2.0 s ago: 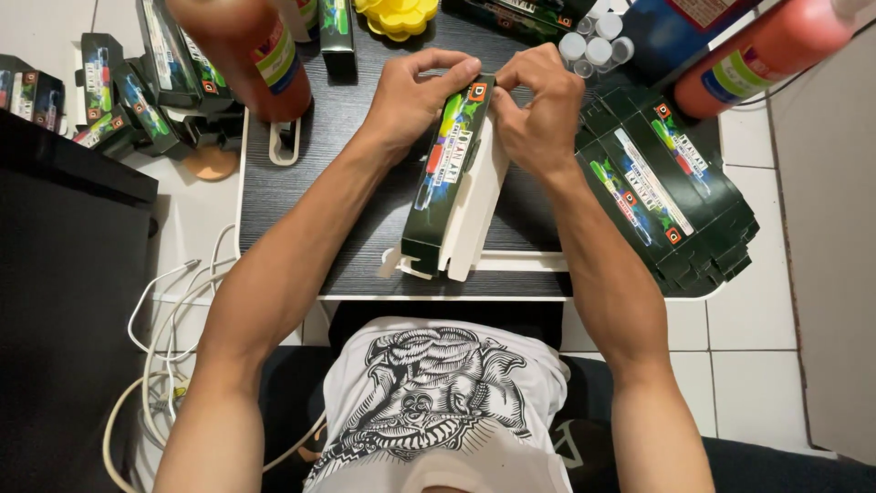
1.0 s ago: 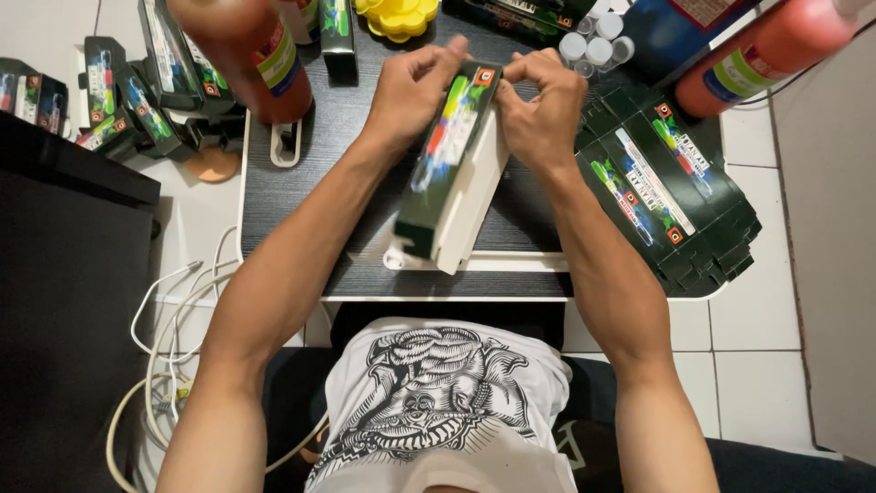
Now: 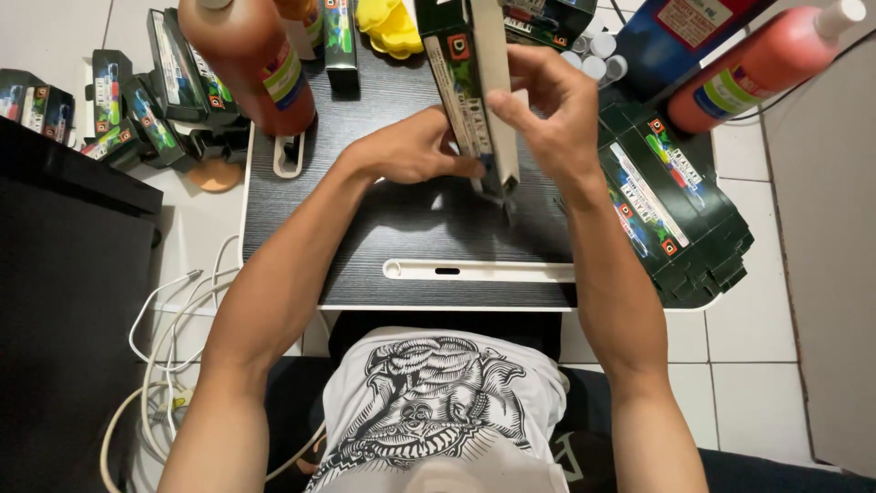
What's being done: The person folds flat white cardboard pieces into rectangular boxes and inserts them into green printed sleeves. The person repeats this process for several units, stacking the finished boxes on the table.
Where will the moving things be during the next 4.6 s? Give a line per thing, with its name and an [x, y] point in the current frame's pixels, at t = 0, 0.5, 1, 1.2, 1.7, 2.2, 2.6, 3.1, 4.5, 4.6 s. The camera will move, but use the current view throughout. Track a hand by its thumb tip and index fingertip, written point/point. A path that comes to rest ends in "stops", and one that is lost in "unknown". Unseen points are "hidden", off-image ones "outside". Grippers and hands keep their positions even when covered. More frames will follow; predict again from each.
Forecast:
green printed cardboard box: [472, 96] [465, 117] [474, 132] [478, 128] [483, 142] [485, 149] [494, 157] [499, 159] [458, 163] [454, 163]
left hand: [484, 172]/[503, 148] [478, 85]/outside [459, 105]/[470, 24] [465, 112]/[479, 24] [480, 119]/[496, 43] [492, 102]/[491, 50] [480, 93]/[497, 61] [485, 82]/[482, 55] [466, 67]/[468, 96] [469, 70]/[480, 91]
right hand: [488, 92]/[494, 53] [498, 101]/[504, 56] [514, 71]/[512, 49] [500, 71]/[519, 65] [521, 63]/[517, 53] [515, 67]/[508, 63] [513, 68]/[505, 64] [505, 72]/[499, 64] [499, 75]/[517, 61] [491, 85]/[511, 50]

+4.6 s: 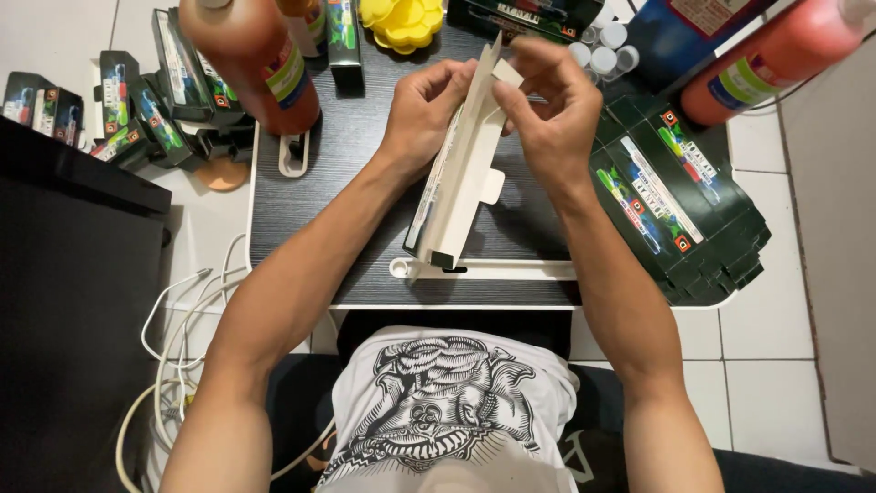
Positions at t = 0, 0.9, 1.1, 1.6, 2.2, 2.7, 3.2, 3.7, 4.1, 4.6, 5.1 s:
green printed cardboard box: [458, 162] [448, 166] [445, 161] [441, 162] [443, 162] [445, 157] [500, 67] [483, 85] [478, 86] [466, 81] [466, 77]
left hand: [473, 66]/[485, 87] [481, 85]/[493, 97] [480, 85]/[490, 108] [480, 88]/[477, 121] [479, 86]/[482, 116] [475, 86]/[462, 127] [415, 51]/[401, 30] [412, 93]/[404, 53] [404, 96]/[396, 55] [431, 131]/[398, 69] [430, 105]/[395, 67]
right hand: [495, 82]/[516, 44] [498, 102]/[500, 99] [495, 101]/[498, 101] [496, 99]/[495, 109] [500, 107]/[510, 128] [498, 99]/[501, 123] [572, 85]/[576, 106] [553, 100]/[553, 110] [550, 101]/[547, 107] [520, 121]/[538, 91] [539, 75]/[545, 89]

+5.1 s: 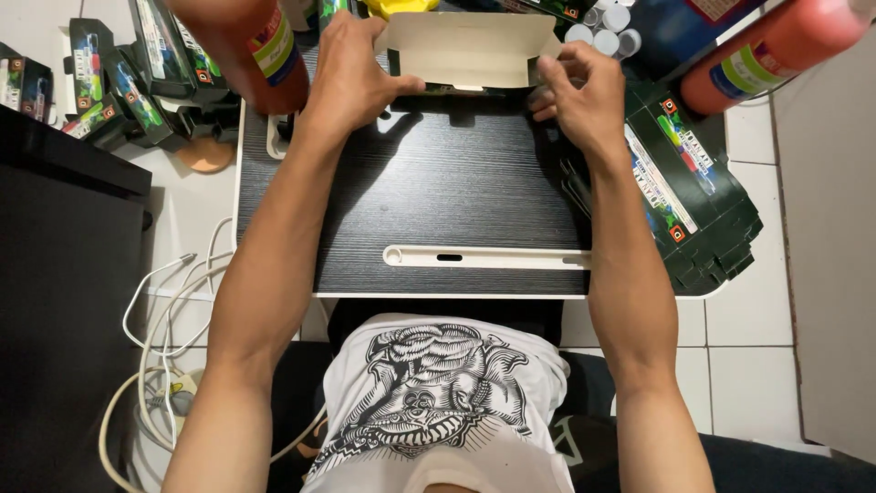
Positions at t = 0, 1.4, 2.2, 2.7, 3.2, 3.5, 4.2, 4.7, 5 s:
green printed cardboard box: [465, 58] [477, 68] [479, 75] [476, 74] [476, 75] [478, 73] [480, 77] [475, 76] [448, 13]
left hand: [426, 86]/[390, 44] [417, 44]/[404, 47] [438, 59]/[414, 38] [431, 62]/[417, 35] [429, 76]/[419, 51] [430, 66]/[423, 47] [433, 79]/[421, 54] [429, 98]/[422, 42] [416, 39]/[368, 18]
right hand: [540, 57]/[547, 71] [541, 61]/[552, 73] [535, 77]/[541, 52] [529, 72]/[539, 48] [536, 82]/[541, 59] [537, 76]/[541, 61] [543, 71]/[544, 61] [550, 54]/[549, 44] [559, 42]/[558, 33]

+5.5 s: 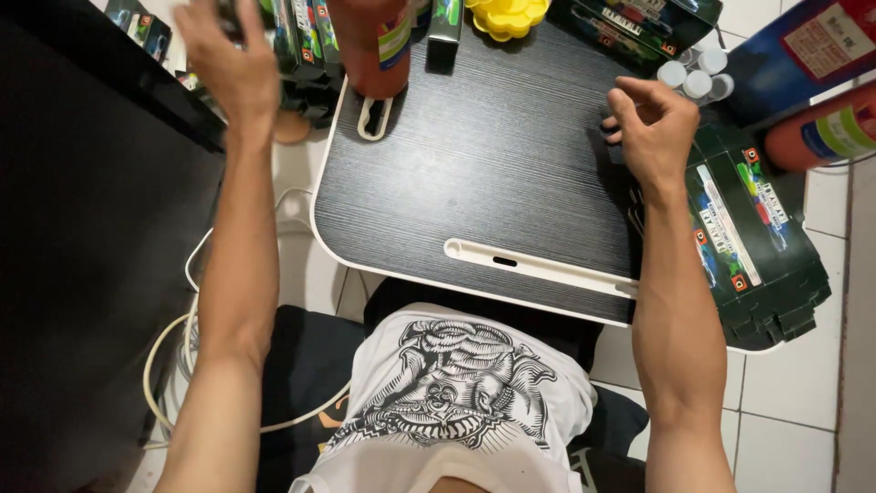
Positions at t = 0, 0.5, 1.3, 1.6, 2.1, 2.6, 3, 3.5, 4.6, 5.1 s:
green printed cardboard box: [230, 19] [237, 25] [250, 15] [261, 31] stops
left hand: outside/[228, 2] [280, 32]/outside [310, 46]/[268, 11] outside [586, 60]/[590, 51] [566, 144]/[566, 133] [561, 150]/[558, 140] [561, 154]/[556, 146] stops
right hand: [612, 91]/[615, 82] [605, 97]/[607, 92] [604, 101]/[602, 99] [603, 99]/[602, 97] [602, 103]/[603, 102] [655, 124]/[681, 100] [670, 249]/[711, 208] [696, 238]/[714, 217] [690, 239]/[717, 234] [709, 228]/[707, 211]

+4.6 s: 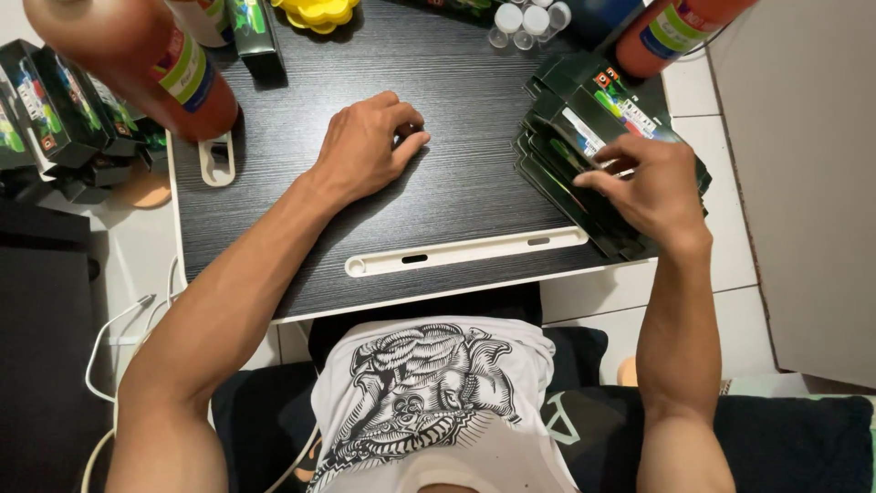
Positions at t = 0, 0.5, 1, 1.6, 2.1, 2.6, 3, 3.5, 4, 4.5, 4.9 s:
flat green and white box blank: [613, 144] [613, 141] [612, 135] [696, 100] [427, 120] [421, 162] [397, 110] [393, 114] [396, 111] stops
left hand: [427, 136]/[417, 129] [425, 137]/[416, 130] [426, 136]/[416, 128] [427, 125]/[413, 113] [349, 52]/[334, 10] [388, 94]/[388, 23] [333, 67]/[314, 22] [429, 191]/[419, 158] [432, 178]/[408, 158] [434, 175]/[394, 148] [429, 181]/[405, 147]
right hand: [576, 179]/[597, 166] [589, 162]/[583, 145] [599, 154]/[603, 158] [771, 104]/[790, 104] [468, 56]/[470, 48] [430, 80]/[424, 69] [445, 91]/[451, 60] [444, 111]/[448, 88] [444, 146]/[452, 118] [432, 159]/[448, 118] [432, 160]/[447, 118]

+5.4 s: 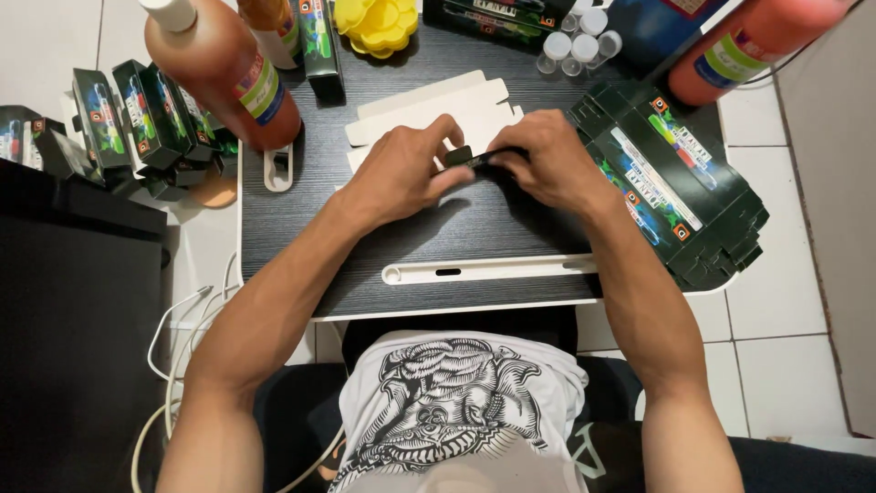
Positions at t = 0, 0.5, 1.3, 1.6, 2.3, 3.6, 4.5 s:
flat green and white box blank: [438, 130] [428, 131] [421, 135] [426, 140] [428, 139] stops
left hand: [473, 181]/[457, 147] [443, 163]/[442, 125] [440, 153]/[444, 136] [443, 156]/[450, 136] [428, 172]/[448, 144] [441, 160]/[455, 132] [445, 159]/[451, 129]
right hand: [489, 157]/[490, 155] [470, 140]/[488, 103] [478, 142]/[476, 127] [487, 133]/[485, 120] [486, 130]/[488, 119] [482, 110]/[496, 100] [440, 207]/[444, 197]

